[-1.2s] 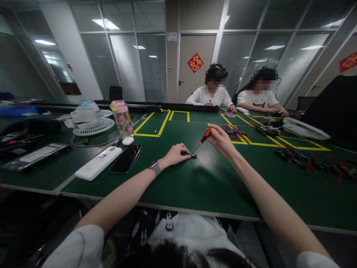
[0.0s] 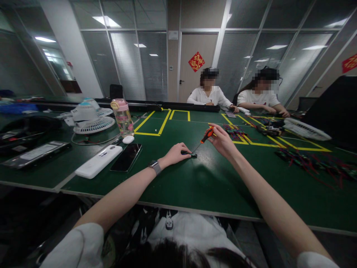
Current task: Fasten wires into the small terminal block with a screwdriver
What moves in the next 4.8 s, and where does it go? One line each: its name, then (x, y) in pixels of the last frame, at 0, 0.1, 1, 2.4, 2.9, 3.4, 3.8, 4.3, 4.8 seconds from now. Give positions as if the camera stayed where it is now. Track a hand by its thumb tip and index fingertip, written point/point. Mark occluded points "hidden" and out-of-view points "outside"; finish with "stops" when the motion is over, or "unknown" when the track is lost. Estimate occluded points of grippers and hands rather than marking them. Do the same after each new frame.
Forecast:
orange and black screwdriver: (204, 138) (204, 138) (203, 138) (211, 134) (202, 149) stops
right hand: (213, 128)/(210, 126) (213, 128)/(210, 125) (207, 132)/(207, 124) (208, 133)/(213, 119) (202, 151)/(200, 147) (198, 149)/(198, 147) (192, 154)/(189, 156) stops

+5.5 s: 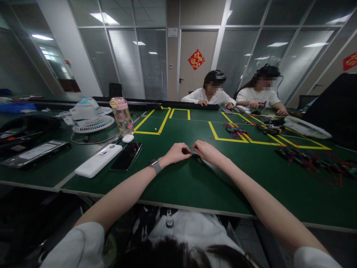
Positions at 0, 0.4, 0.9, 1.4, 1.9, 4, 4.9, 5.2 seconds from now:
small terminal block module: (194, 154) (193, 153) (190, 155) (192, 154) (190, 153) (280, 151) (282, 152) (284, 152)
left hand: (191, 155)/(191, 154) (190, 154)/(191, 153) (186, 146)/(186, 147) (190, 150)/(191, 151) (190, 148)/(190, 147) (188, 148)/(191, 149) stops
right hand: (194, 150)/(193, 151) (194, 149)/(194, 151) (193, 152)/(192, 154) (197, 150)/(196, 148) (191, 157)/(191, 155) (278, 152)/(292, 156) stops

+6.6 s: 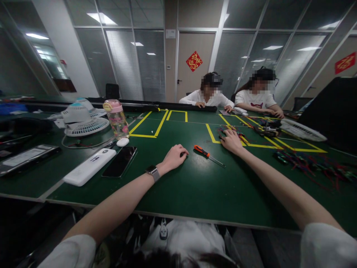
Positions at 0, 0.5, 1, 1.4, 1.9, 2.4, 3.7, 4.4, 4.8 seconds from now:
orange and black screwdriver: (206, 154) (206, 154) (206, 155) (206, 156) (179, 134) (183, 138) (207, 144) stops
small terminal block module with red and black wires: (223, 136) (223, 143) (218, 150) (217, 153) (194, 161) (188, 162) (194, 163) stops
left hand: (186, 154)/(189, 156) (187, 156)/(191, 157) (192, 157)/(198, 149) (199, 153)/(202, 151) (178, 129)/(176, 125) (181, 128)/(179, 124) (191, 165)/(191, 162) stops
right hand: (222, 139)/(221, 139) (223, 145)/(221, 145) (221, 152)/(216, 151) (221, 155)/(216, 154) (199, 163)/(194, 163) (190, 166)/(189, 161) (209, 137)/(213, 133) stops

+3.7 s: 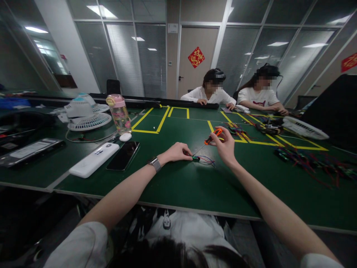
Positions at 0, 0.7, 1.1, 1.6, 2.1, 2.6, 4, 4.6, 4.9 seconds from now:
orange and black screwdriver: (209, 140) (209, 140) (209, 141) (199, 139) (202, 137) stops
right hand: (212, 133)/(215, 129) (211, 134)/(214, 129) (211, 134)/(215, 129) (196, 138)/(195, 129) (202, 130)/(200, 125) (205, 129)/(202, 126) (203, 129)/(202, 126) (205, 128)/(203, 125) (207, 127)/(203, 124)

